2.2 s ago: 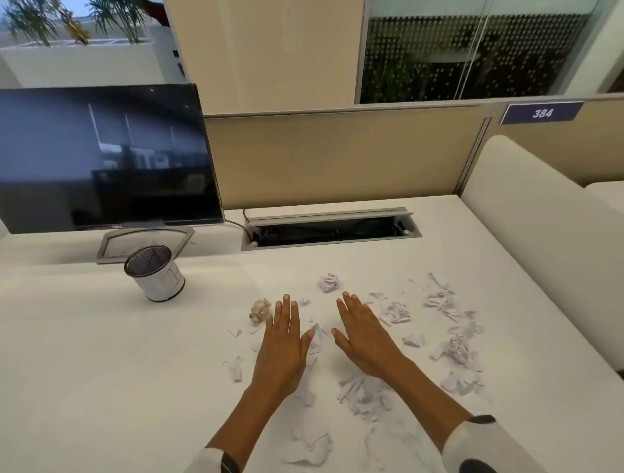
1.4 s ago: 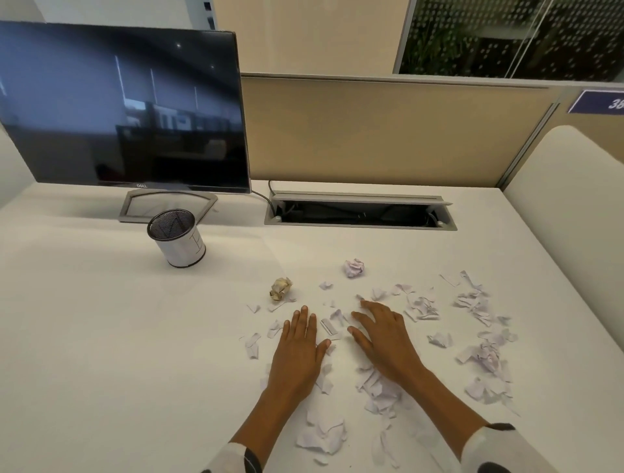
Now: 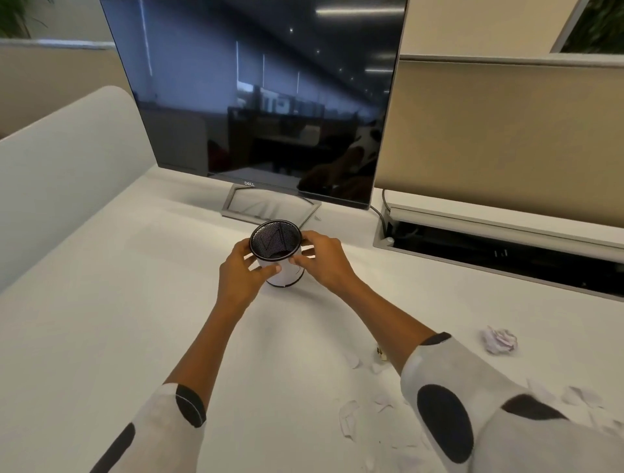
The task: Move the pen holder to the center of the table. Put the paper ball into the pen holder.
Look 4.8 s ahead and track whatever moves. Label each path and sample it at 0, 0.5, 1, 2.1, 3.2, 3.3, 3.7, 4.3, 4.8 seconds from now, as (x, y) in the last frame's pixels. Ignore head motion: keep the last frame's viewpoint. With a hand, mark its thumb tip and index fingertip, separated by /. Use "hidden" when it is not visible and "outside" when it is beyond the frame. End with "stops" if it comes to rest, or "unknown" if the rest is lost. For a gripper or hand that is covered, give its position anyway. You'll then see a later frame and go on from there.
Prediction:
mesh pen holder: (278, 253) (311, 277) (472, 397) (509, 460) stops
brownish paper ball: (380, 353) (380, 353) (380, 353) (380, 353) (410, 367) (411, 369) (428, 377) (490, 402) (499, 467)
white paper ball: (499, 340) (499, 340) (499, 340) (499, 340) (567, 393) (586, 417) (552, 469) outside outside
left hand: (280, 267)/(257, 240) (320, 298)/(288, 261) (484, 440)/(446, 372) (405, 396)/(422, 375) (428, 381)/(432, 358) (432, 386)/(434, 361) (456, 398)/(455, 371) (536, 449)/(537, 391) outside/(547, 420)
right hand: (292, 259)/(298, 234) (337, 292)/(341, 257) (506, 438)/(513, 386) (556, 406)/(547, 380) (568, 408)/(595, 376) (587, 443)/(611, 405) outside/(565, 453) outside outside

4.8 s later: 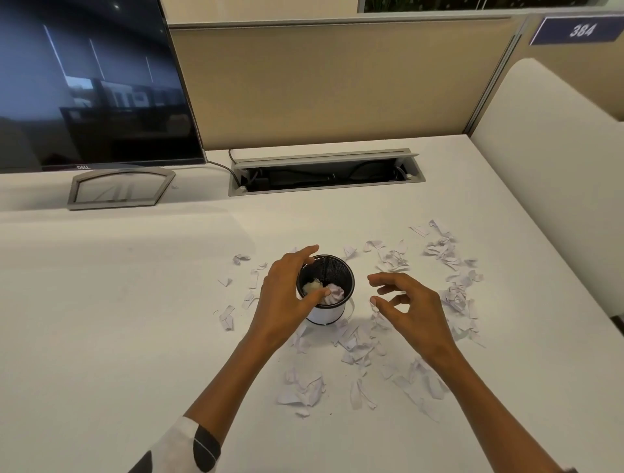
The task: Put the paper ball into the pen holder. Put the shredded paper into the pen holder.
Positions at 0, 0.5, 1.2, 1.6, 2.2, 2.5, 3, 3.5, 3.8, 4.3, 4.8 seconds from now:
white paper ball: (455, 298) (449, 296) (380, 261) (327, 279) (330, 284) (332, 293) (332, 293) (332, 293) (332, 293) (332, 293) hidden
bunch of shredded paper: (357, 346) (357, 346) (357, 346) (357, 346) (357, 346) (357, 346) (357, 346) (357, 346) (328, 362) (341, 345) (331, 273)
left hand: (327, 287)/(317, 247) (269, 289)/(276, 271) (283, 329)/(275, 303) (282, 329)/(275, 302) (282, 330)/(275, 302) (283, 330)/(275, 303) (293, 341)/(279, 304) (302, 413)/(274, 319) (323, 391)/(307, 327) (332, 353)/(335, 326) (320, 285)/(319, 261)
right hand: (372, 298)/(369, 277) (443, 299)/(435, 279) (369, 275)/(375, 248) (321, 291)/(319, 260) (324, 291)/(324, 262) (328, 295)/(326, 269) (383, 327)/(399, 289) (366, 398)/(369, 319) (340, 395)/(338, 334) (335, 354)/(336, 328) (322, 290)/(324, 263)

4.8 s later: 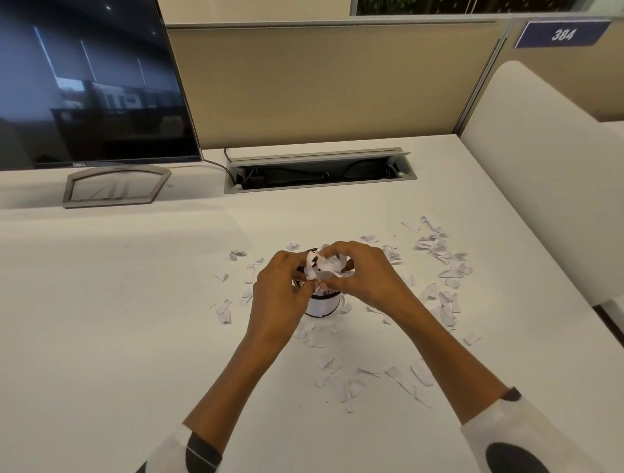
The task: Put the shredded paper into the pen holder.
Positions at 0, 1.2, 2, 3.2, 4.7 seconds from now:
bunch of shredded paper: (326, 265) (318, 277) (318, 277) (318, 277) hidden
bunch of shredded paper: (320, 336) (324, 350) (334, 331) hidden hidden
bunch of shredded paper: hidden hidden hidden (346, 386) (329, 290)
left hand: (315, 276)/(314, 253) (326, 368)/(304, 310) (330, 333)/(329, 321) (249, 351)/(206, 291) (326, 296)/(330, 281)
right hand: (318, 280)/(319, 255) (345, 375)/(342, 304) (332, 333)/(331, 325) (416, 359)/(431, 313) (326, 306)/(331, 283)

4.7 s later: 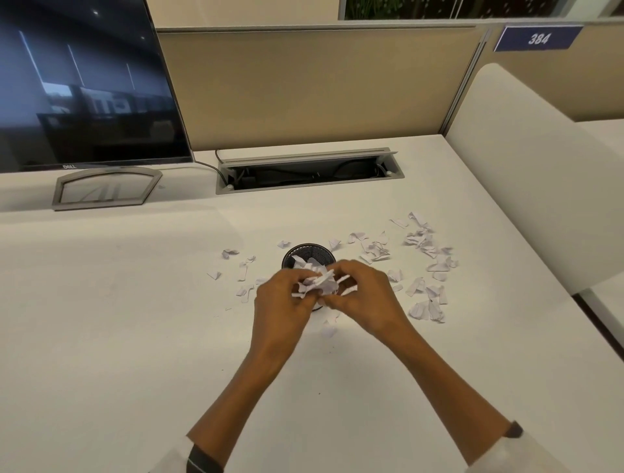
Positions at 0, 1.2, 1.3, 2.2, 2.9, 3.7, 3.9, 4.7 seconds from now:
bunch of shredded paper: (320, 283) (309, 272) (309, 272) (309, 272) hidden hidden hidden hidden
bunch of shredded paper: (426, 300) (396, 281) (376, 288) (335, 337) (317, 259) (312, 262) stops
left hand: (316, 288)/(320, 274) (277, 328)/(248, 265) (284, 333)/(259, 270) (327, 338)/(320, 321) (306, 258)/(302, 244) (278, 352)/(235, 291) (301, 357)/(270, 292) (317, 335)/(318, 329)
right hand: (316, 298)/(321, 276) (395, 335)/(390, 269) (384, 335)/(372, 273) (331, 337)/(324, 321) (309, 257)/(304, 243) (413, 337)/(417, 309) (413, 364)/(430, 317) (317, 341)/(311, 322)

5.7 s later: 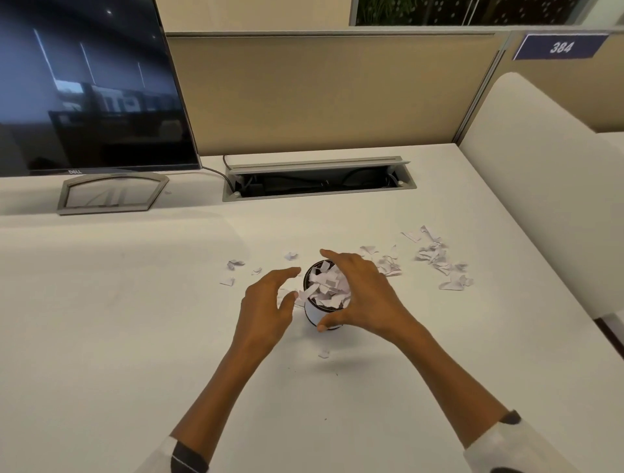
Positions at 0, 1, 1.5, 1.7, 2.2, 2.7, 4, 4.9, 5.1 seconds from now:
mesh pen holder: (325, 295) (370, 335) (369, 330) stops
bunch of shredded paper: (388, 265) (388, 265) (388, 265) (388, 265) (351, 277) (345, 264) (368, 318) stops
left hand: (293, 290)/(300, 266) (314, 361)/(252, 309) (272, 321)/(217, 265) (290, 320)/(253, 260) (326, 289)/(325, 276) (338, 276)/(340, 273) (382, 393)/(367, 352) (365, 387)/(358, 360) (375, 361)/(361, 338)
right hand: (315, 329)/(321, 253) (359, 372)/(362, 288) (448, 302)/(474, 258) (448, 300)/(460, 248) (368, 298)/(363, 270) (349, 271)/(342, 259) (373, 347)/(370, 349) (359, 358)/(369, 362) (355, 351)/(365, 359)

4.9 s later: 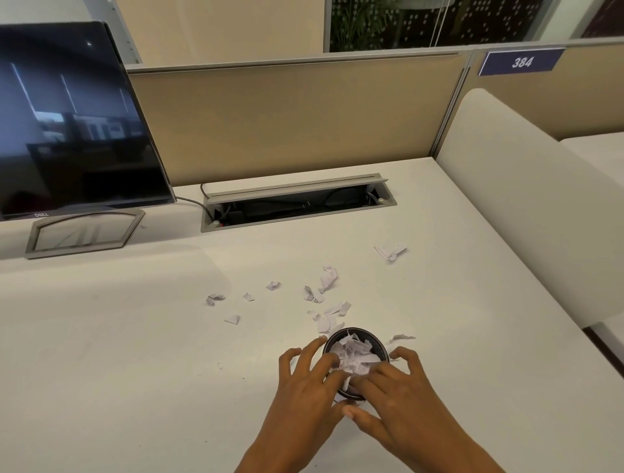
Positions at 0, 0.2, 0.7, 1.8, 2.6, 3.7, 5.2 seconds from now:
mesh pen holder: (355, 365) (355, 365) (355, 365) (356, 366) (252, 334) (143, 353) (143, 353)
bunch of shredded paper: (331, 315) (331, 315) (331, 315) (331, 315) (331, 315) (331, 315) (304, 340)
left hand: (354, 428)/(345, 399) (361, 401)/(347, 375) (369, 419)/(354, 365) (363, 405)/(362, 362) (240, 370)/(233, 343) (213, 373)/(192, 347) (296, 337)/(295, 333)
right hand: (343, 401)/(356, 401) (338, 395)/(352, 398) (341, 396)/(348, 363) (335, 417)/(337, 385) (259, 364)/(250, 291) (363, 361)/(358, 308) (307, 342)/(299, 329)

